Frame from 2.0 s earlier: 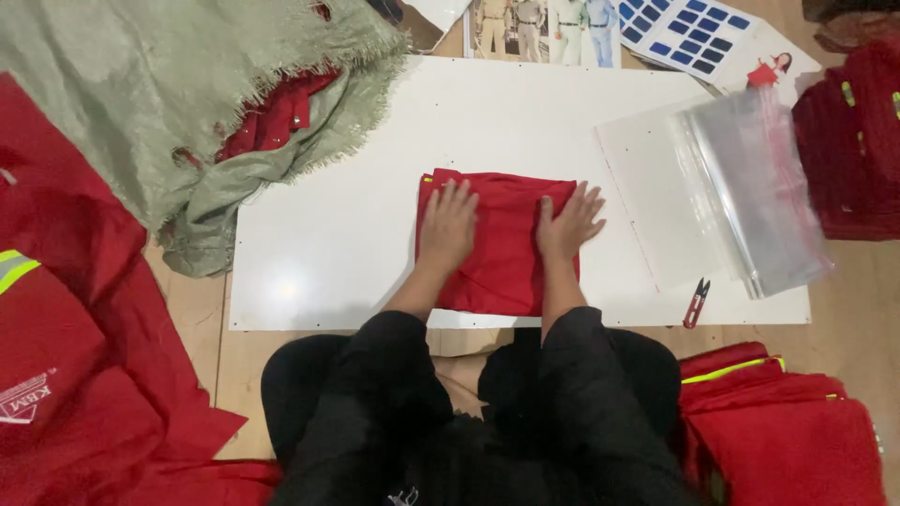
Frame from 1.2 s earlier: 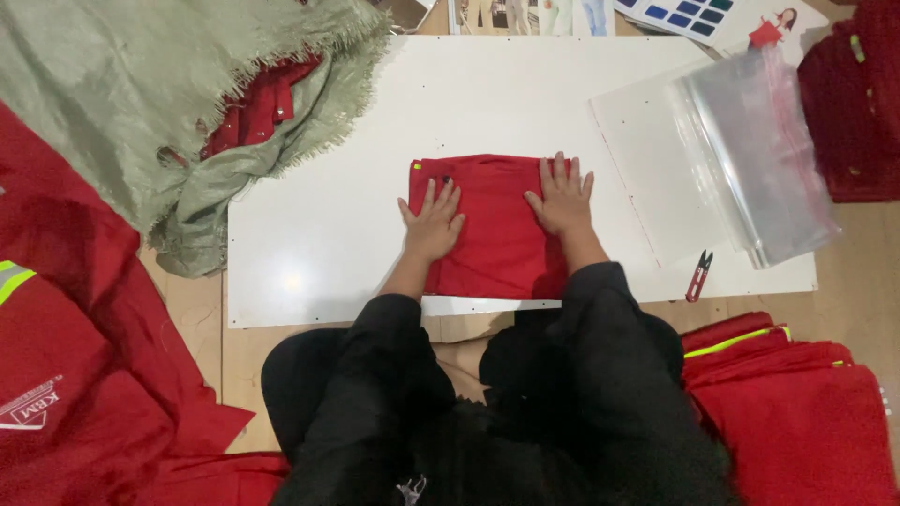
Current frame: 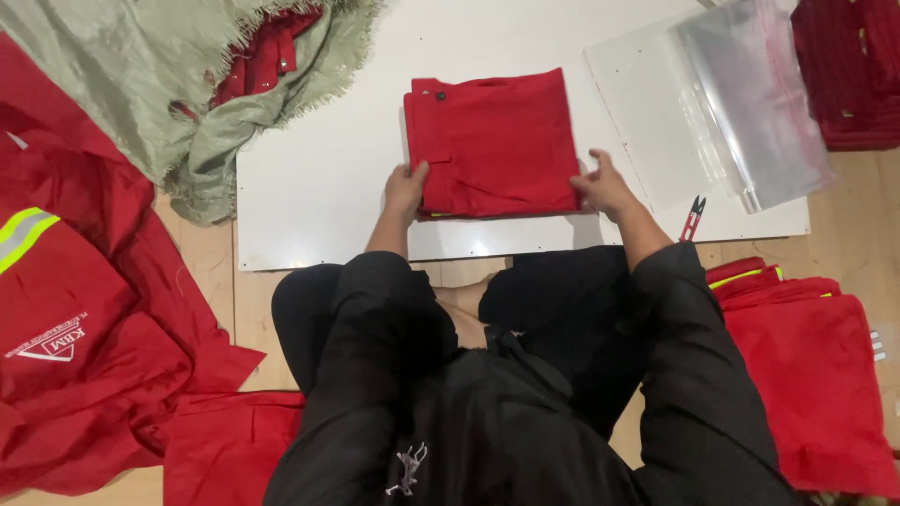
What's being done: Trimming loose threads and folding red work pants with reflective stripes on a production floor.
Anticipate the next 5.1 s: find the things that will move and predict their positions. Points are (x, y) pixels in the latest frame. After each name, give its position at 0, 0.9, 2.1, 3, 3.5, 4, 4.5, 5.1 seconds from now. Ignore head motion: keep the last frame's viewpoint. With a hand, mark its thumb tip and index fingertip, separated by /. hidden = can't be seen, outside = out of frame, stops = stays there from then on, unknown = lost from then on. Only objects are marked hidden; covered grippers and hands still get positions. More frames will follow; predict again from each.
folded red work pants with button: (492, 146) (483, 151) (747, 389) (787, 415) (803, 414) (834, 411) stops
left hand: (430, 164)/(415, 170) (425, 191)/(417, 183) (674, 322)/(682, 295) (668, 428)/(708, 391) (649, 412)/(687, 390) (661, 398)/(700, 386) (651, 391)/(696, 382) (661, 396)/(703, 384)
right hand: (568, 177)/(590, 153) (544, 187)/(557, 184) (719, 469)/(727, 471) (743, 303)/(771, 284) (703, 275)/(720, 274) (708, 255)/(714, 263) (757, 243)/(753, 246) (713, 274)/(704, 266)

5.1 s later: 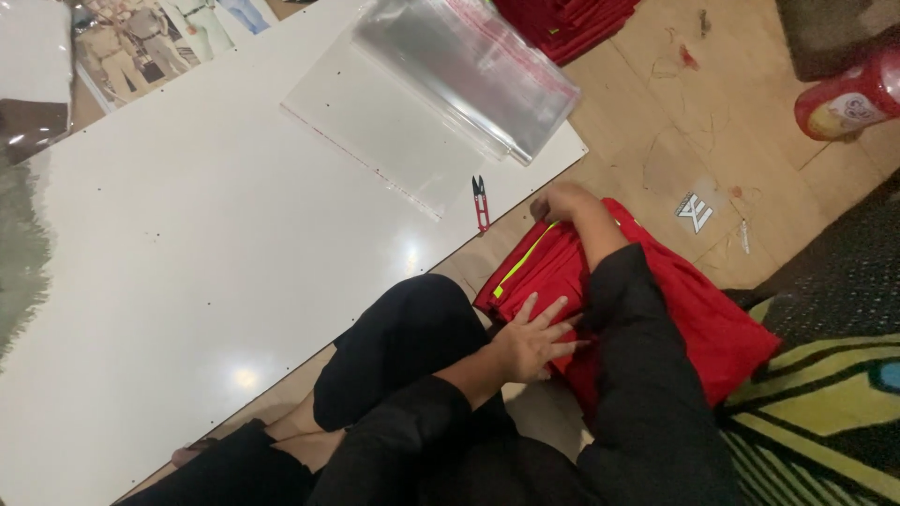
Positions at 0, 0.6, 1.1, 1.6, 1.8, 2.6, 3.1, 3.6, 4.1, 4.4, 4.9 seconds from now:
folded red work pants with button: (675, 309) (683, 314) (691, 316) (682, 303) (688, 304) (670, 312) (664, 306) (660, 305) (640, 318) (632, 315) (652, 331)
left hand: (550, 374)/(578, 342) (546, 368)/(563, 344) (543, 361)/(578, 341) (539, 361)/(573, 326) (544, 352)/(576, 327) (542, 370)/(572, 334) (544, 370)/(553, 340) (546, 346)/(561, 322) (566, 302)/(547, 277) (551, 309)/(539, 275) (550, 324)/(559, 300)
right hand: (545, 224)/(537, 218) (639, 149)/(682, 126) (578, 155)/(592, 147) (592, 140)/(602, 128) (594, 139)/(602, 134) (565, 154)/(571, 161) (492, 286)/(501, 265) (492, 267)/(497, 260) (682, 220)/(714, 188) (615, 251)/(635, 230) (570, 304)/(598, 269)

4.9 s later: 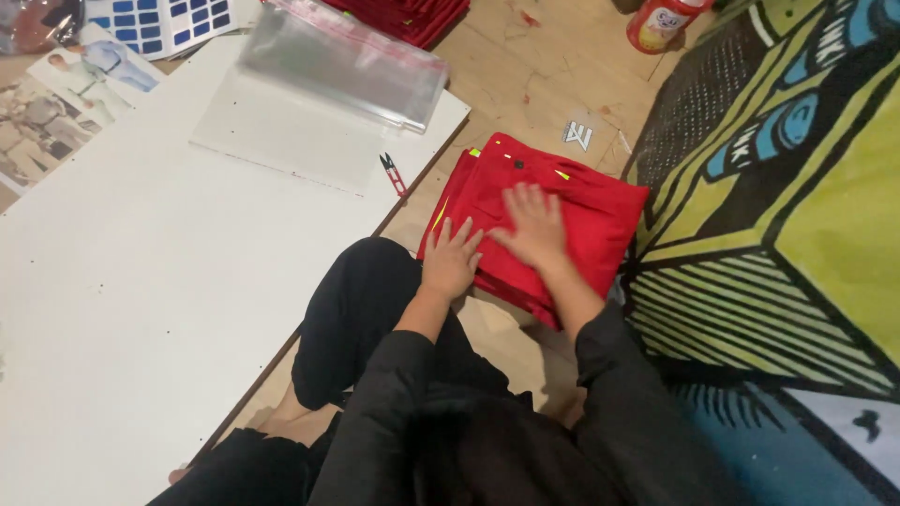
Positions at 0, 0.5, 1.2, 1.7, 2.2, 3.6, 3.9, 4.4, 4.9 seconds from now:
folded red work pants with button: (560, 222) (553, 240) (357, 326) stops
red work pants with reflective stripe showing: hidden hidden hidden hidden hidden outside outside outside (28, 436)
left hand: (480, 254)/(483, 232) (479, 254)/(481, 230) (446, 231)/(425, 205) (210, 305)/(181, 301) (45, 453)/(14, 464) outside outside (239, 338)/(243, 343) (79, 392)/(39, 412)
right hand: (492, 231)/(506, 192) (568, 219)/(594, 188) (515, 230)/(543, 194) (223, 315)/(199, 272) (222, 355)/(193, 323) (200, 350)/(177, 327) (192, 355)/(171, 329) (131, 315)/(148, 296) (182, 303)/(172, 291)

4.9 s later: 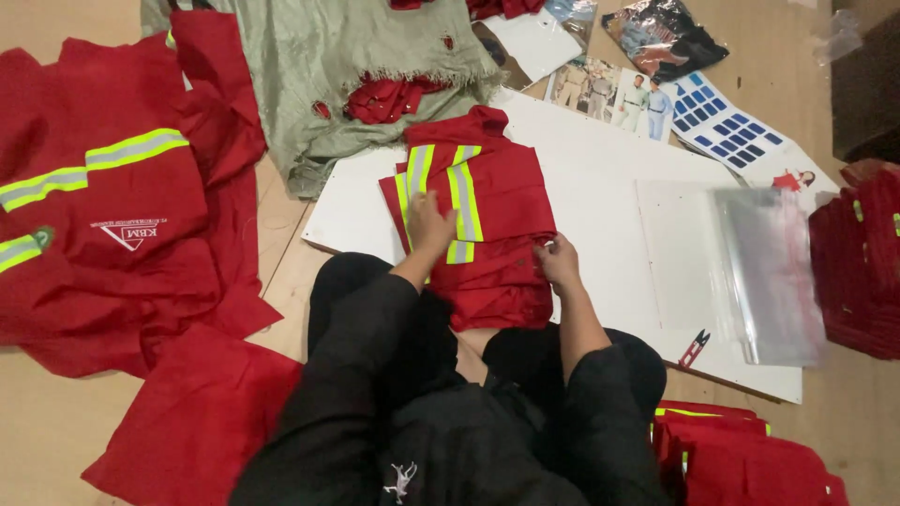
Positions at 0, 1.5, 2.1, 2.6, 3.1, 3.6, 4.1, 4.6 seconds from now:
red work pants with reflective stripe showing: (485, 225) (506, 222) (446, 57) (370, 69) stops
red work pants with back pocket showing: (461, 126) (646, 238) (636, 240) (616, 212) (520, 224) (517, 229) (484, 204) (497, 207)
red thread snips: (693, 349) (693, 349) (693, 349) (693, 349) (693, 349) (717, 361) (726, 332) (625, 240)
left hand: (455, 212)/(436, 194) (484, 241)/(476, 227) (415, 86)/(375, 73) (453, 191)/(440, 194) (454, 211)/(447, 215) (469, 243)/(448, 220) (447, 204)/(439, 172) (462, 265)/(495, 263)
right hand: (534, 249)/(539, 239) (625, 255)/(638, 276) (611, 266)/(616, 270) (602, 241)/(634, 227) (613, 266)/(640, 247) (699, 373)/(711, 371) (707, 342)/(713, 342) (602, 241)/(604, 244)

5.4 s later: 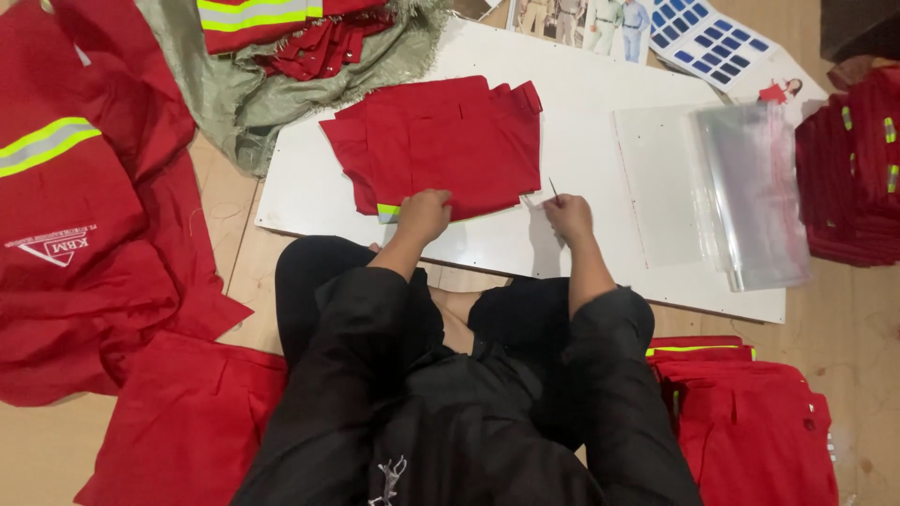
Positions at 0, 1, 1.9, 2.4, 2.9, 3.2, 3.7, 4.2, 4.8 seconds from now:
red work pants with back pocket showing: (439, 148) (443, 153) (443, 153) (443, 153) (443, 153) (432, 153) (430, 148) (437, 156) (434, 166)
red thread snips: (555, 195) (497, 238) (492, 231) (495, 220) (485, 227) (490, 220) (491, 210) (540, 198) (530, 208)
left hand: (448, 209)/(450, 196) (478, 222)/(479, 221) (484, 218)/(482, 215) (239, 190)/(236, 190) (335, 148)/(304, 139) (436, 179)/(407, 169) (414, 179)/(407, 171) (467, 234)/(471, 236) (478, 206)/(477, 203)
right hand: (547, 207)/(548, 206) (488, 231)/(487, 238) (490, 220)/(489, 224) (491, 215)/(490, 212) (483, 225)/(482, 219) (490, 225)/(485, 217) (488, 217)/(484, 211) (525, 203)/(529, 207) (518, 208)/(521, 207)

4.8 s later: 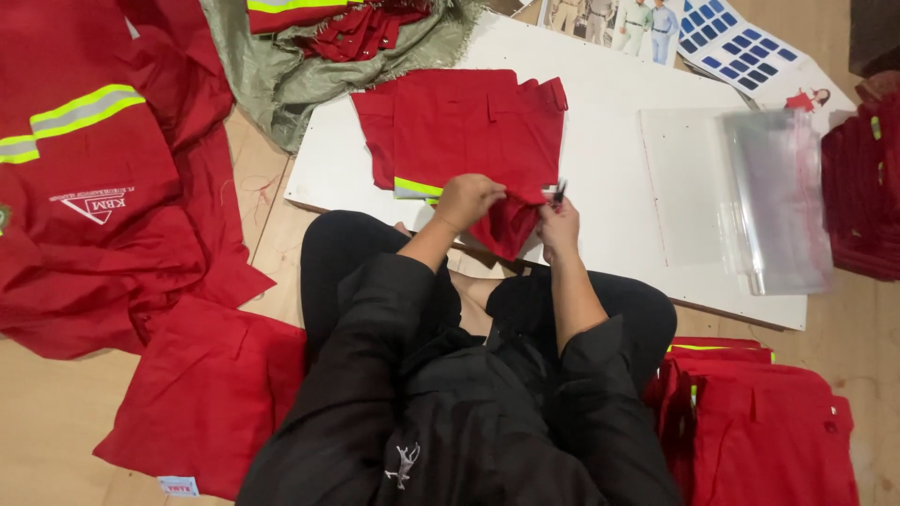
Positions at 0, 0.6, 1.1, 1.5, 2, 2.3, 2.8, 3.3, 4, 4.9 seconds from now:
red thread snips: (555, 194) (571, 195) (566, 197) (546, 205) (534, 221) (534, 221) (566, 198) (555, 197) (542, 209) (586, 195)
left hand: (500, 195)/(499, 191) (488, 172)/(487, 167) (512, 223)/(510, 220) (510, 218)/(511, 217) (512, 220)/(513, 219) (513, 221)/(513, 221) (458, 159)/(453, 145) (524, 212)/(517, 209) (513, 208)/(515, 208) (459, 159)/(460, 157)
right hand: (540, 199)/(542, 198) (552, 199)/(556, 196) (544, 197)/(553, 200) (549, 219)/(555, 196) (536, 232)/(540, 219) (537, 231)/(539, 220) (549, 194)/(553, 197) (535, 202)/(539, 204) (543, 220)/(549, 200) (584, 202)/(575, 212)

